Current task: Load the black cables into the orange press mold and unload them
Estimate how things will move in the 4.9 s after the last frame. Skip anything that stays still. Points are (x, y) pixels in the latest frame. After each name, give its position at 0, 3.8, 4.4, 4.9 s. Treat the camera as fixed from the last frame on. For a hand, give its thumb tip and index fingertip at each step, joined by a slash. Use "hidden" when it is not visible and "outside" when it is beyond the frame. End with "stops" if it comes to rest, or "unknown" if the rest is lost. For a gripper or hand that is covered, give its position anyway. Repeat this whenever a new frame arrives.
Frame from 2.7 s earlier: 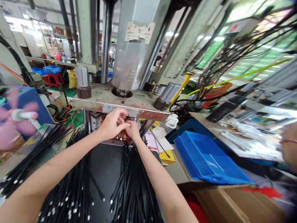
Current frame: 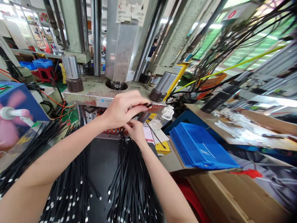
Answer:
pair of black cables: (135, 118) (125, 120) stops
left hand: (146, 107)/(149, 109) (58, 137)/(55, 143) (67, 129)/(63, 134) (108, 119)/(100, 138)
right hand: (122, 123)/(124, 126) (120, 156)/(125, 159) (116, 162)/(112, 162) (103, 158)/(103, 164)

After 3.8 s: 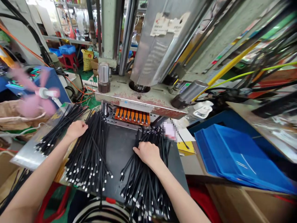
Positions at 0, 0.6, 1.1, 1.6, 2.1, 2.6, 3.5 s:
pair of black cables: hidden hidden (128, 142) (102, 137) (105, 140) (106, 140) (102, 138)
left hand: (88, 124)/(85, 128) (100, 123)/(97, 126) (136, 125)/(128, 137) (90, 119)/(87, 121) (87, 121)/(85, 124) (88, 121)/(85, 123) (85, 119)/(82, 114)
right hand: (135, 147)/(139, 151) (135, 153)/(131, 152) (127, 149)/(125, 153) (114, 166)/(111, 163) (99, 185)/(102, 186) (97, 212)/(102, 212) (114, 134)/(112, 131)

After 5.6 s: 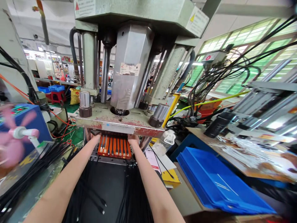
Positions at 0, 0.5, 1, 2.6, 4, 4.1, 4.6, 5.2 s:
pair of black cables: (92, 192) (92, 192) (92, 192) (92, 192) (108, 148) (105, 137) (105, 143) (103, 147)
bunch of black cables: (115, 144) (113, 144) (117, 153) (23, 150) (27, 180) stops
right hand: (126, 131)/(128, 129) (122, 135)/(122, 137) (129, 141)/(128, 140) (116, 194)/(113, 192) (103, 148)/(105, 153) (106, 137)/(105, 140) (106, 139)/(105, 139) (110, 145)/(113, 144)

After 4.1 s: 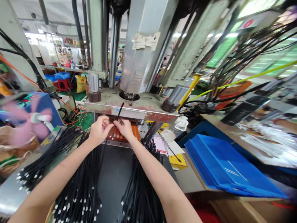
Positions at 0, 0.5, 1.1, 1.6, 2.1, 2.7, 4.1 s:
pair of black cables: (116, 120) (115, 127) (114, 130) (114, 127) stops
left hand: (112, 125)/(111, 121) (111, 142)/(117, 135) (116, 118)/(117, 118) (105, 138)/(105, 139) (122, 139)/(122, 138) (130, 114)/(132, 116) (110, 131)/(110, 129)
right hand: (115, 122)/(115, 125) (115, 124)/(114, 123) (120, 129)/(122, 128) (146, 155)/(148, 159) (141, 149)/(141, 153) (119, 147)/(120, 150) (142, 144)/(146, 147)

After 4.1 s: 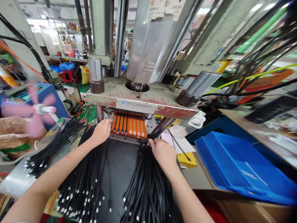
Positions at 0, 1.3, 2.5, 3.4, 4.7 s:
pair of black cables: hidden (132, 130) (132, 127) (133, 122) (133, 122)
left hand: (113, 125)/(113, 123) (143, 114)/(144, 118) (136, 114)/(136, 112) (117, 142)/(118, 143) (147, 124)/(150, 120)
right hand: (148, 140)/(151, 143) (126, 143)/(127, 146) (134, 123)/(135, 125) (151, 150)/(153, 156) (142, 122)/(141, 124)

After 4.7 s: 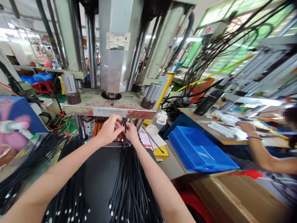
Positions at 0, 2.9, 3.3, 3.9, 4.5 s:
left hand: (123, 128)/(125, 125) outside (52, 192)/(62, 180) (89, 134)/(92, 134) (81, 144)/(80, 144)

